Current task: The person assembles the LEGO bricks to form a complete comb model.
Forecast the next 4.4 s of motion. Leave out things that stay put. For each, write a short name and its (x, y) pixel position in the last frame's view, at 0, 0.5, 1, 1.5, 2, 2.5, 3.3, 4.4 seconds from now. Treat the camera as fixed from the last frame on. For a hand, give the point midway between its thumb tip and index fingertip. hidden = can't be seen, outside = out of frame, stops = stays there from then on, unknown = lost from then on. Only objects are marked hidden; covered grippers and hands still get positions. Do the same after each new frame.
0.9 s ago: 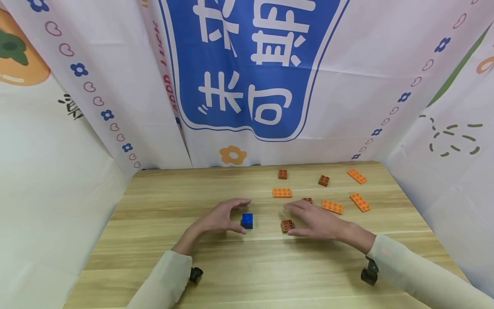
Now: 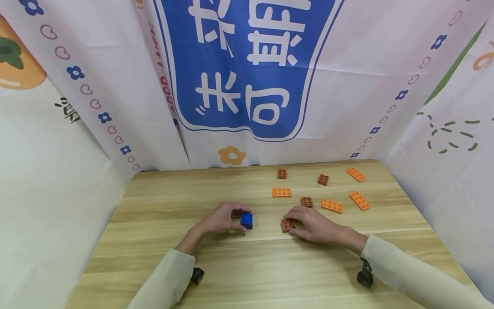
brown square LEGO brick: (286, 225) (286, 223) (278, 217) (270, 213) (261, 212) (254, 212) (248, 214) (247, 214)
right hand: (278, 224) (278, 222) (271, 216) (262, 213) (255, 212) (248, 213) (241, 215) (240, 214)

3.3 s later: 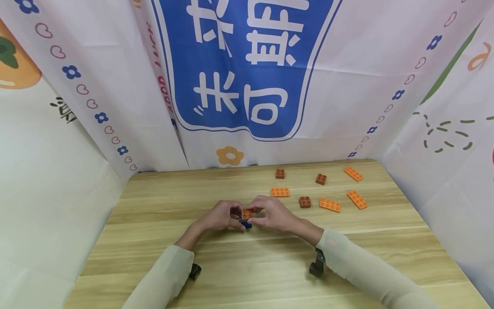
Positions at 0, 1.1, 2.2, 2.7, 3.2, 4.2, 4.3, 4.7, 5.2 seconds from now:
right hand: (240, 215) (238, 214) (238, 214) (249, 209) (261, 202) (269, 194) stops

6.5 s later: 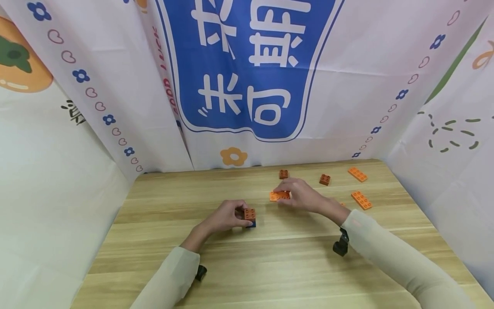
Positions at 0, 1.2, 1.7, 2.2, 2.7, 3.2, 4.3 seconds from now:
flat orange LEGO plate: (280, 196) (262, 208) (258, 210) stops
right hand: (268, 197) (251, 211) (246, 213) stops

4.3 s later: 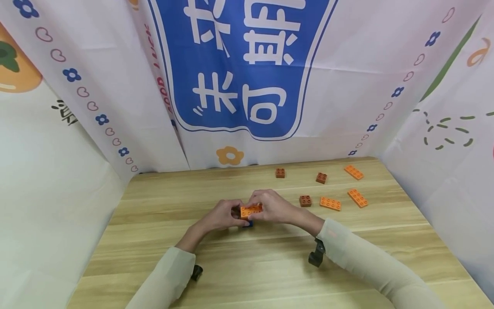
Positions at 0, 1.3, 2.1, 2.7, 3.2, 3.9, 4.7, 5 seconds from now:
brown square LEGO brick: (305, 201) (305, 201) (305, 201) (305, 201) (305, 201) (304, 201) (297, 199) (294, 200)
right hand: (239, 213) (268, 208) (290, 203) (296, 201) (297, 200) (298, 200) (290, 200) (286, 201)

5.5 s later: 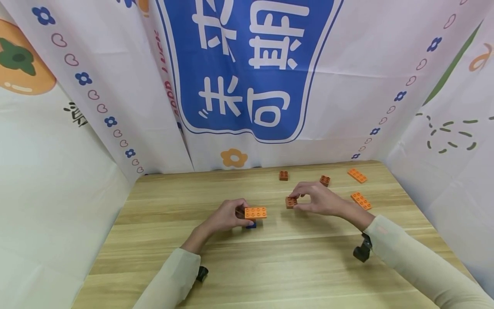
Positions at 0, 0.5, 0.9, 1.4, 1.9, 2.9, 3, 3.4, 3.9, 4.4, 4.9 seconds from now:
brown square LEGO brick: (291, 203) (284, 203) (278, 204) (268, 205) (260, 207) (251, 209) stops
right hand: (284, 203) (277, 204) (272, 206) (261, 207) (254, 208) (245, 211) stops

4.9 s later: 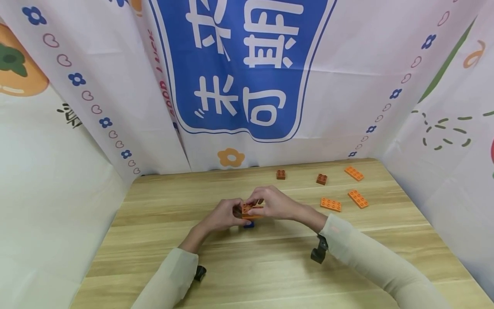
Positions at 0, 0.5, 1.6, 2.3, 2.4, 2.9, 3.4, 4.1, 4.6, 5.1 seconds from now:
right hand: (239, 209) (247, 208) (280, 206) (299, 204) (301, 204) (313, 203) (318, 203) (319, 204) (318, 205) (315, 205)

